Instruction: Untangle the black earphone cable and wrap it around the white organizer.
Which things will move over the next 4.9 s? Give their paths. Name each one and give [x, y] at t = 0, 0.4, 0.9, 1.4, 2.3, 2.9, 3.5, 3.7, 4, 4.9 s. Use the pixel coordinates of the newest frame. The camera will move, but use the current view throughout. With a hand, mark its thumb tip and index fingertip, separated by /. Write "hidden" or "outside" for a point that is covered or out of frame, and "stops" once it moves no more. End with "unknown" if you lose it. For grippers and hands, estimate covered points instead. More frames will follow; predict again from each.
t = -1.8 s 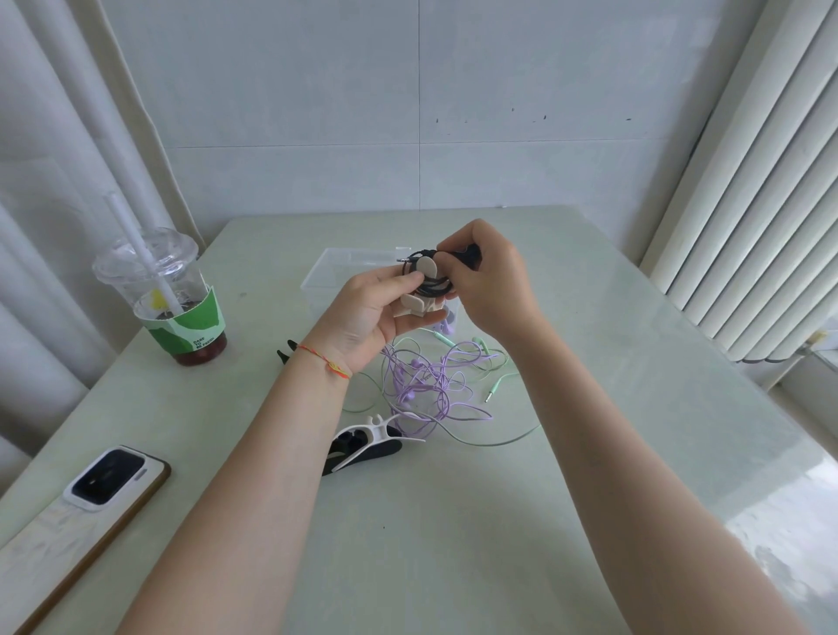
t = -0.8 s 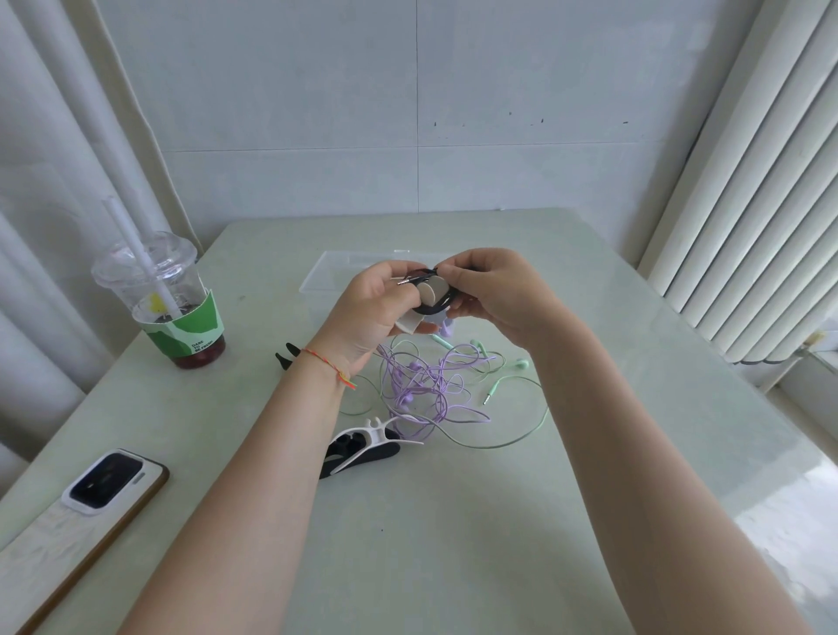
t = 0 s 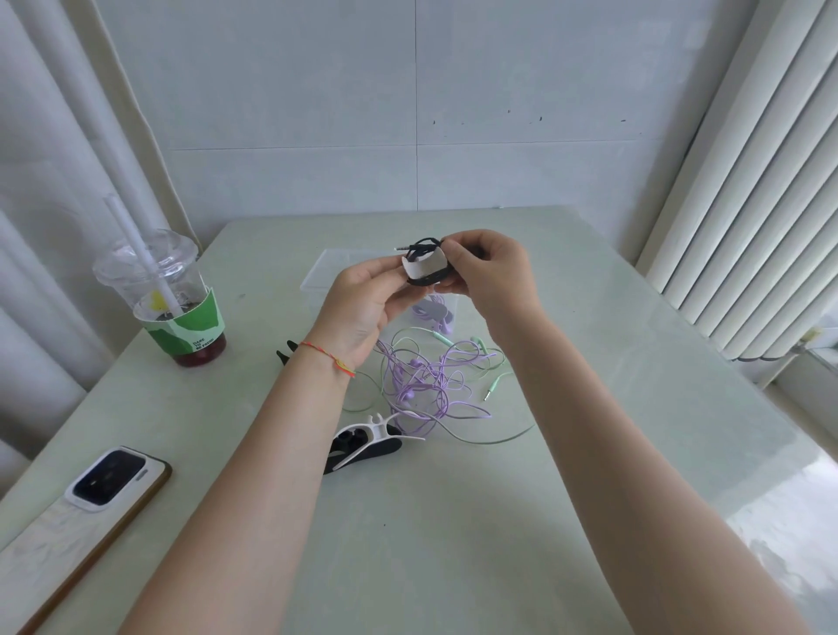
black earphone cable: [427, 257] [425, 258] [429, 279] [424, 288] [424, 309] [424, 301] [413, 282] [407, 282] [401, 297] [430, 305]
white organizer clip: [422, 266] [419, 266] [417, 282] [422, 297] [413, 319] [424, 297] [417, 267] [413, 269] [399, 285] [418, 304]
left hand: [415, 274]/[428, 263] [397, 263]/[408, 242] [403, 264]/[420, 259] [408, 287]/[421, 263] [396, 307]/[423, 280] [413, 294]/[431, 270] [396, 271]/[414, 258] [390, 267]/[410, 261] [394, 258]/[415, 273] [346, 283]/[319, 275]
right hand: [449, 249]/[441, 252] [453, 263]/[438, 255] [450, 266]/[436, 263] [448, 279]/[433, 275] [423, 302]/[413, 295] [454, 271]/[438, 268] [445, 265]/[441, 273] [434, 261]/[447, 265] [416, 288]/[418, 295] [416, 278]/[425, 284]

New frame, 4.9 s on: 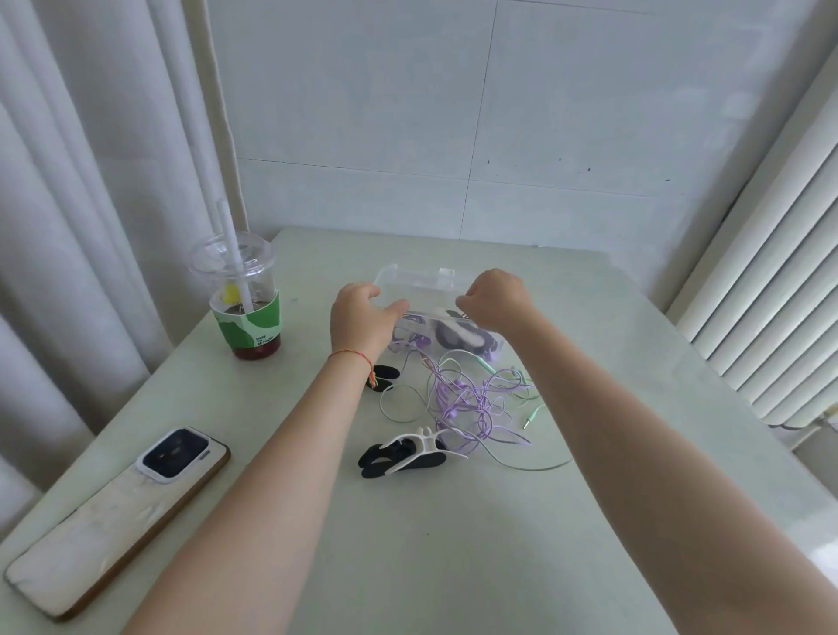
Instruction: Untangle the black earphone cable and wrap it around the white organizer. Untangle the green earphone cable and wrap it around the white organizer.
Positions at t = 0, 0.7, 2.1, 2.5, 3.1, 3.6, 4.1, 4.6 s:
green earphone cable: [521, 408] [521, 408] [554, 335] [550, 394] [544, 404] [559, 364] [540, 405] [550, 367]
left hand: [403, 301]/[377, 291] [433, 309]/[440, 309] [452, 341]/[429, 357] [483, 332]/[480, 345] [472, 334]/[470, 326] [450, 331]/[462, 343] [471, 323]/[481, 320] [461, 377]/[461, 348]
right hand: [468, 305]/[477, 312] [483, 363]/[470, 354] [562, 269]/[558, 282] [526, 306]/[498, 302] [478, 338]/[469, 330] [593, 312]/[573, 303] [490, 331]/[472, 316] [545, 275]/[537, 277]

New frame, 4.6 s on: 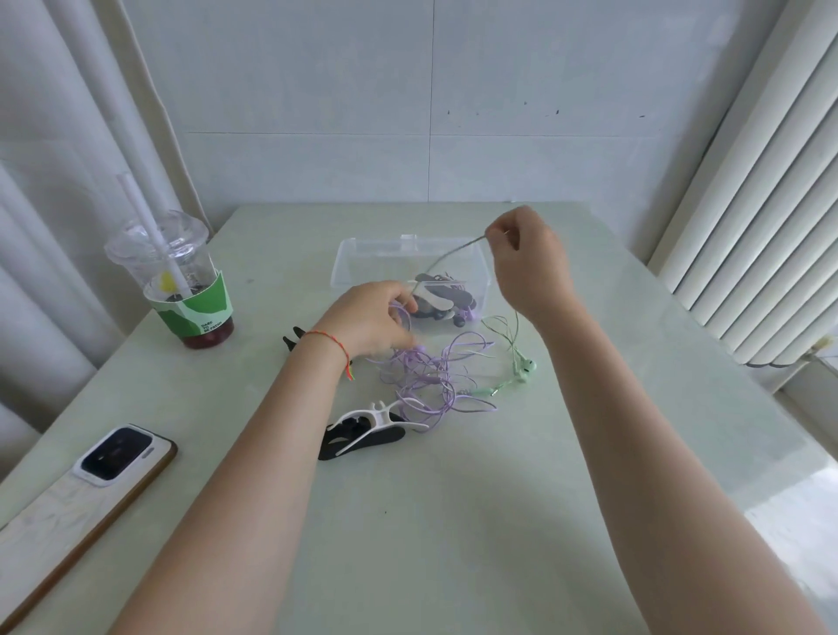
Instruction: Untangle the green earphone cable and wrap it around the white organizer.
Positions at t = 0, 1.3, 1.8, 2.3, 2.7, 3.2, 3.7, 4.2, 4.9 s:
green earphone cable: [513, 327] [498, 357] [483, 315] [479, 340] [482, 332] [477, 342] [483, 331] [484, 338] [471, 347]
left hand: [420, 346]/[418, 315] [448, 279]/[444, 290] [405, 295]/[400, 303] [436, 286]/[430, 294] [384, 280]/[402, 282] [447, 285]/[440, 255] [423, 316]/[414, 330] [435, 254]/[447, 269] [394, 228]/[409, 217]
right hand: [498, 229]/[491, 232] [447, 291]/[429, 277] [550, 228]/[533, 224] [468, 263]/[446, 246] [502, 239]/[485, 237] [471, 262]/[456, 260] [510, 229]/[497, 227] [493, 221]/[480, 220] [430, 304]/[427, 320]

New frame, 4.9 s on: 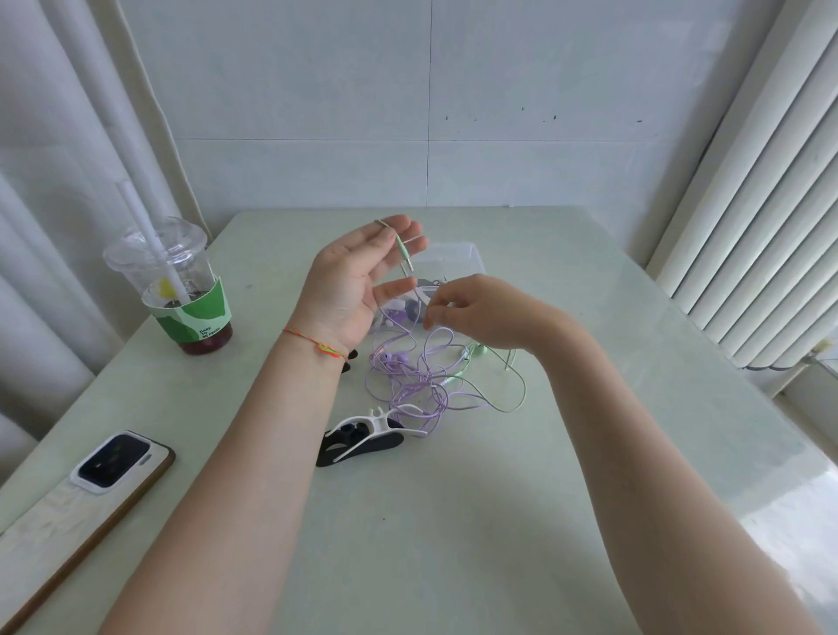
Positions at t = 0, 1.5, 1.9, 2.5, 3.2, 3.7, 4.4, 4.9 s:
green earphone cable: [469, 352] [482, 339] [480, 337] [479, 339] [474, 335] [476, 337] [484, 345] [480, 327]
left hand: [392, 234]/[407, 223] [438, 291]/[457, 300] [432, 281]/[454, 287] [430, 271]/[450, 273] [428, 289]/[446, 299] [364, 277]/[364, 280] [422, 283]/[414, 303] [392, 289]/[395, 303]
right hand: [428, 310]/[425, 325] [448, 256]/[454, 257] [454, 245]/[456, 251] [462, 252]/[456, 263] [451, 267]/[444, 275] [505, 319]/[498, 338] [437, 276]/[430, 270] [506, 220]/[502, 228]

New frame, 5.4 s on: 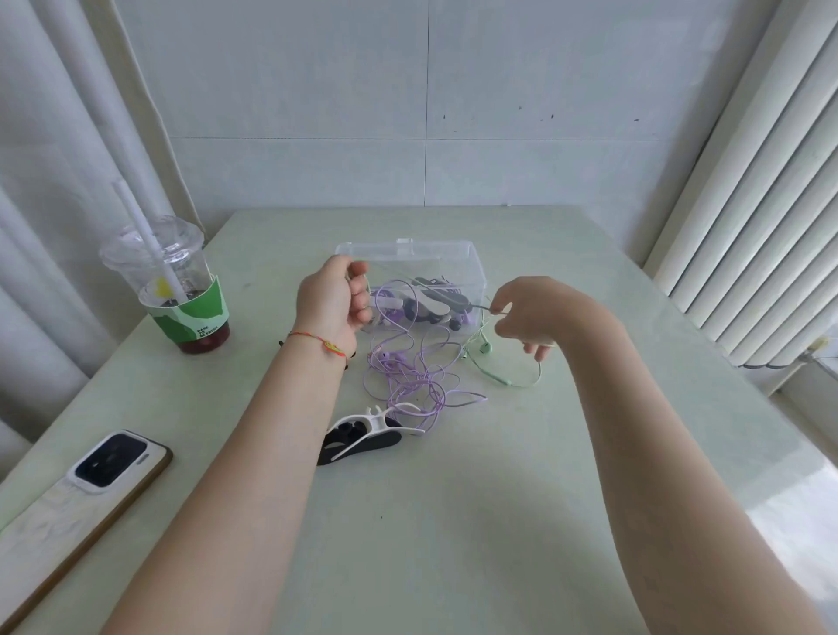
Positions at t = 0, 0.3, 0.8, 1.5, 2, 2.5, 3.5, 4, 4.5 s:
green earphone cable: [481, 334] [479, 342] [474, 342] [449, 317] [460, 320] [425, 285] [497, 304] [463, 341] [421, 276]
left hand: [353, 267]/[363, 271] [430, 290]/[427, 310] [416, 268]/[416, 283] [412, 264]/[428, 258] [432, 276]/[451, 293] [410, 254]/[433, 253] [417, 291]/[411, 321] [430, 274]/[420, 311] [392, 264]/[397, 270]
right hand: [507, 321]/[501, 326] [466, 276]/[440, 267] [439, 279]/[439, 285] [429, 297]/[434, 308] [441, 264]/[437, 271] [445, 286]/[436, 300] [523, 283]/[513, 291] [440, 305]/[429, 289] [456, 263]/[447, 276]

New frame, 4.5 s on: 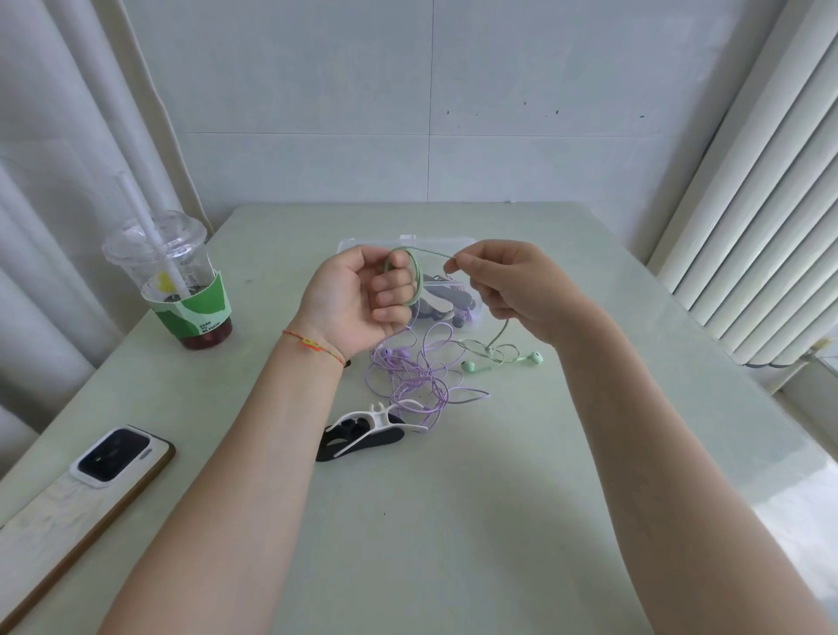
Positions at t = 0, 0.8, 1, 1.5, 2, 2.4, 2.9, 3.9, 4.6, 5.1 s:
green earphone cable: [426, 272] [439, 295] [439, 287] [424, 268] [417, 270] [425, 299] [436, 293] [424, 290] [379, 278] [423, 287]
left hand: [396, 260]/[402, 266] [433, 282]/[447, 302] [440, 271]/[453, 299] [410, 234]/[433, 233] [408, 248]/[425, 241] [435, 280]/[444, 295] [434, 263]/[438, 284] [433, 274]/[440, 292] [363, 248]/[369, 250] [430, 276]/[437, 289]
right hand: [460, 260]/[451, 273] [460, 269]/[452, 282] [464, 250]/[467, 259] [439, 270]/[427, 286] [438, 313]/[433, 327] [441, 287]/[442, 295] [454, 259]/[453, 268] [440, 298]/[438, 313] [458, 334]/[446, 355] [443, 297]/[444, 313]

